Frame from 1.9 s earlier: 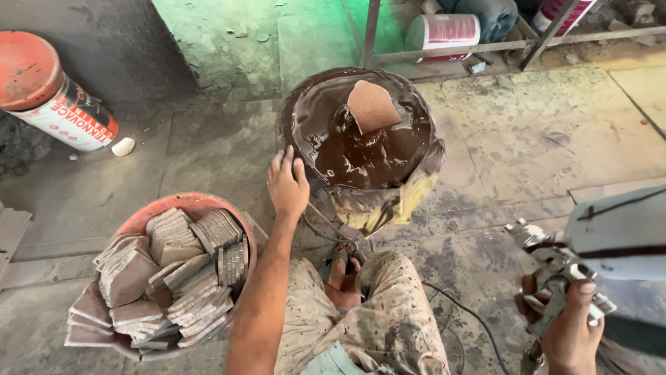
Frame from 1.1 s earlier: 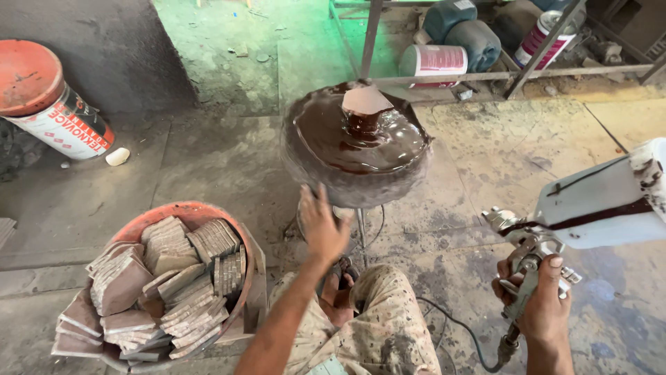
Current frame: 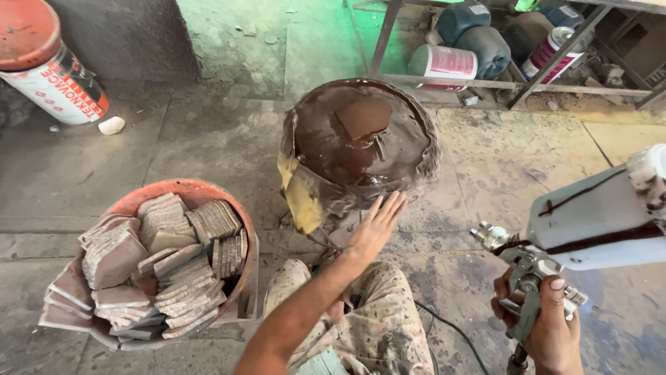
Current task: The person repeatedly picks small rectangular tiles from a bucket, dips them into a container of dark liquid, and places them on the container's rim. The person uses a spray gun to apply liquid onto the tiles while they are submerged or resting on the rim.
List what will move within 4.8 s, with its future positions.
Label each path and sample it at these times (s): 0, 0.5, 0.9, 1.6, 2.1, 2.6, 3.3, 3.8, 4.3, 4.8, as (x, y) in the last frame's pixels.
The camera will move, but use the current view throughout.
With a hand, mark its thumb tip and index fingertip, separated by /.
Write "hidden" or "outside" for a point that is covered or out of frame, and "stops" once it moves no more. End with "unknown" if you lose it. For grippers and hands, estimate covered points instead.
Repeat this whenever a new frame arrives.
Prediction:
spray gun with white cup: (552, 253) (566, 237) (539, 206) (462, 190) (429, 188) (431, 191) (452, 265) (388, 308) (388, 268) (397, 263)
shield-shaped clay tile: hidden hidden hidden hidden (166, 254) (150, 247) (239, 299) (294, 332) (294, 319) (300, 312)
left hand: (376, 224)/(404, 200) (402, 226)/(423, 196) (405, 228)/(424, 196) (299, 291)/(285, 270) (193, 247)/(179, 237) (165, 237)/(164, 230) (313, 337)/(300, 310) (303, 282)/(289, 263) (311, 329)/(282, 294) (309, 285)/(282, 266)
right hand: (561, 274)/(513, 272) (576, 258)/(534, 251) (558, 226)/(517, 226) (467, 210)/(449, 220) (437, 201)/(431, 210) (431, 210)/(419, 218) (453, 284)/(451, 292) (401, 301)/(404, 300) (397, 286)/(398, 275) (396, 274)/(396, 273)

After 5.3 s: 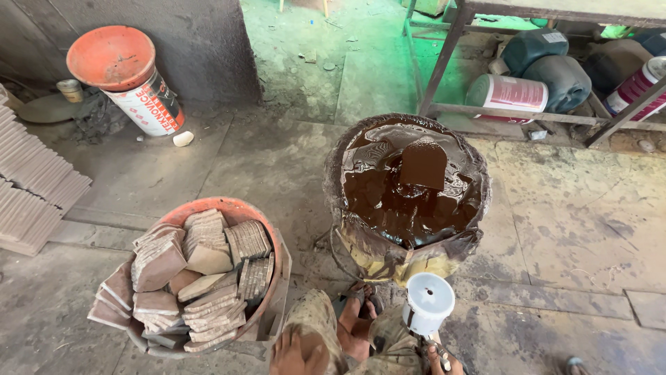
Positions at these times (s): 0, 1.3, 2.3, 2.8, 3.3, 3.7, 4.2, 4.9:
spray gun with white cup: (428, 316) (436, 323) (510, 361) outside outside outside (648, 357) (608, 350)
shield-shaped clay tile: (309, 349) (320, 231) (412, 168) (393, 162) stops
left hand: (322, 346)/(298, 317) (312, 263)/(295, 232) (400, 186)/(387, 159) (338, 188)/(329, 173) (359, 237)/(338, 211) (394, 278)/(383, 245) (431, 300)/(402, 253) (378, 277)/(392, 246)
right hand: (428, 330)/(430, 328) (430, 344)/(435, 339) outside outside outside outside outside/(587, 371) outside/(558, 368)

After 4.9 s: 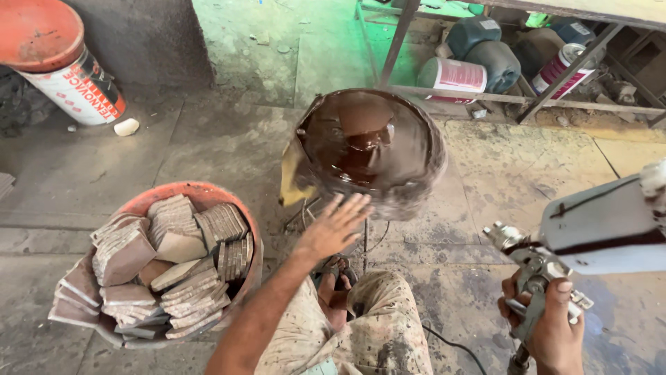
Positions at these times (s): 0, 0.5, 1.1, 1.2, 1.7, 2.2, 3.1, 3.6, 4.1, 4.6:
spray gun with white cup: (557, 255) (584, 243) (551, 198) (546, 187) (504, 192) (452, 196) (433, 192) (433, 188) (436, 187) (425, 246)
shield-shaped clay tile: hidden hidden hidden hidden hidden hidden (141, 238) (226, 230) (234, 222) (230, 226)
left hand: (360, 235)/(372, 204) (398, 232)/(418, 205) (405, 235)/(423, 203) (404, 235)/(423, 205) (372, 279)/(366, 248) (201, 244)/(178, 234) (160, 247)/(142, 224) (236, 232)/(227, 208) (258, 230)/(221, 212) (250, 241)/(212, 217)
right hand: (570, 279)/(519, 279) (604, 266)/(560, 254) (569, 219)/(530, 223) (561, 209)/(525, 216) (508, 209)/(488, 212) (460, 211)/(457, 208) (435, 205)/(436, 210) (437, 204)/(430, 218) (436, 207)/(424, 215) (425, 270)/(415, 286)

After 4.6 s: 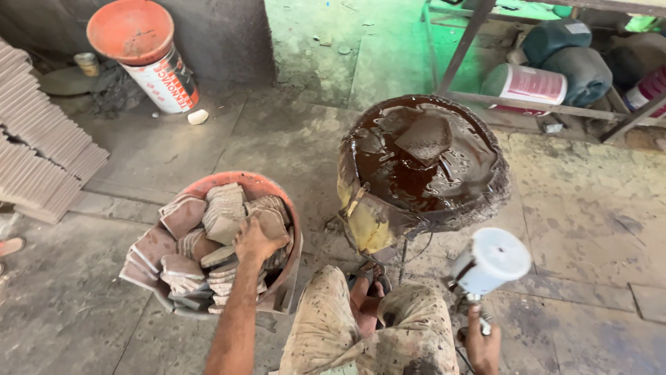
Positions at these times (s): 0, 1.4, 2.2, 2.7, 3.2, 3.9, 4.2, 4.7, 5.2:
spray gun with white cup: (479, 279) (521, 305) (514, 302) (534, 324) (623, 336) (653, 358) (651, 357) (659, 326) (640, 285)
shield-shaped clay tile: (270, 224) (342, 186) (347, 171) (398, 144) (419, 120) stops
left hand: (287, 242)/(254, 212) (331, 202)/(314, 182) (339, 189)/(319, 167) (387, 154)/(372, 135) (354, 117)/(347, 115) (362, 197)/(356, 178) (408, 250)/(400, 222) (439, 259)/(415, 221) (433, 248)/(431, 207)
right hand: (475, 307)/(460, 323) (515, 331)/(507, 335) (506, 334)/(503, 333) (527, 355)/(525, 359) (636, 373)/(582, 349) outside/(609, 363) outside/(593, 369) outside/(601, 340) (652, 318)/(591, 302)

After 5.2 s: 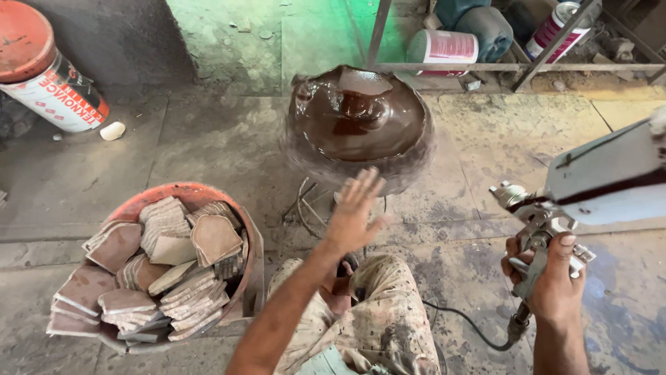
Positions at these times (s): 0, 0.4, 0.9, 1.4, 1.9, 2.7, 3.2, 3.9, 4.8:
spray gun with white cup: (560, 210) (549, 192) (549, 139) (527, 114) (491, 199) (469, 254) (413, 269) (482, 263) (457, 173)
shield-shaped clay tile: (215, 239) (215, 239) (215, 239) (215, 239) (215, 239) (221, 222) (316, 255) (370, 246) (279, 181)
left hand: (389, 218)/(379, 179) (369, 219)/(368, 185) (393, 222)/(390, 189) (395, 227)/(393, 191) (269, 237)/(240, 217) (250, 226)/(201, 218) (310, 241)/(314, 240) (360, 240)/(359, 234) (257, 196)/(253, 183)
right hand: (573, 236)/(526, 234) (562, 217)/(520, 214) (571, 163)/(529, 177) (535, 132)/(506, 148) (500, 221)/(484, 220) (471, 274)/(471, 282) (420, 297)/(424, 296) (482, 289)/(470, 304) (455, 191)/(437, 205)

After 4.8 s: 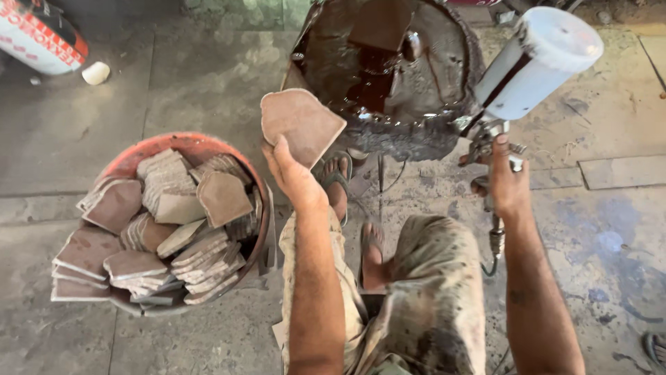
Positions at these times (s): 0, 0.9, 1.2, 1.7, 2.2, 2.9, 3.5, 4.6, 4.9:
spray gun with white cup: (505, 115) (515, 113) (510, 125) (508, 129) (520, 141) (492, 154) (507, 159) (638, 204) (660, 219)
round glaze-covered turntable: (385, 68) (385, 68) (385, 68) (385, 68) (385, 68) (385, 68) (385, 68) (395, 98) (398, 105)
shield-shaped clay tile: (301, 125) (341, 30) (335, 68) (343, 66) (333, 70) (336, 76) (366, 78) (407, 71) (407, 71)
left hand: (278, 142)/(272, 127) (336, 74)/(302, 39) (331, 97)/(298, 76) (336, 100)/(310, 74) (331, 105)/(302, 82) (326, 109)/(303, 89) (346, 107)/(331, 87) (427, 190)/(395, 156) (461, 209)/(448, 172)
right hand: (502, 135)/(475, 152) (510, 146)/(491, 162) (503, 156)/(483, 173) (497, 162)/(478, 170) (504, 174)/(485, 184) (489, 183)/(476, 200) (501, 191)/(487, 203) (660, 234)/(597, 211) outside/(626, 217)

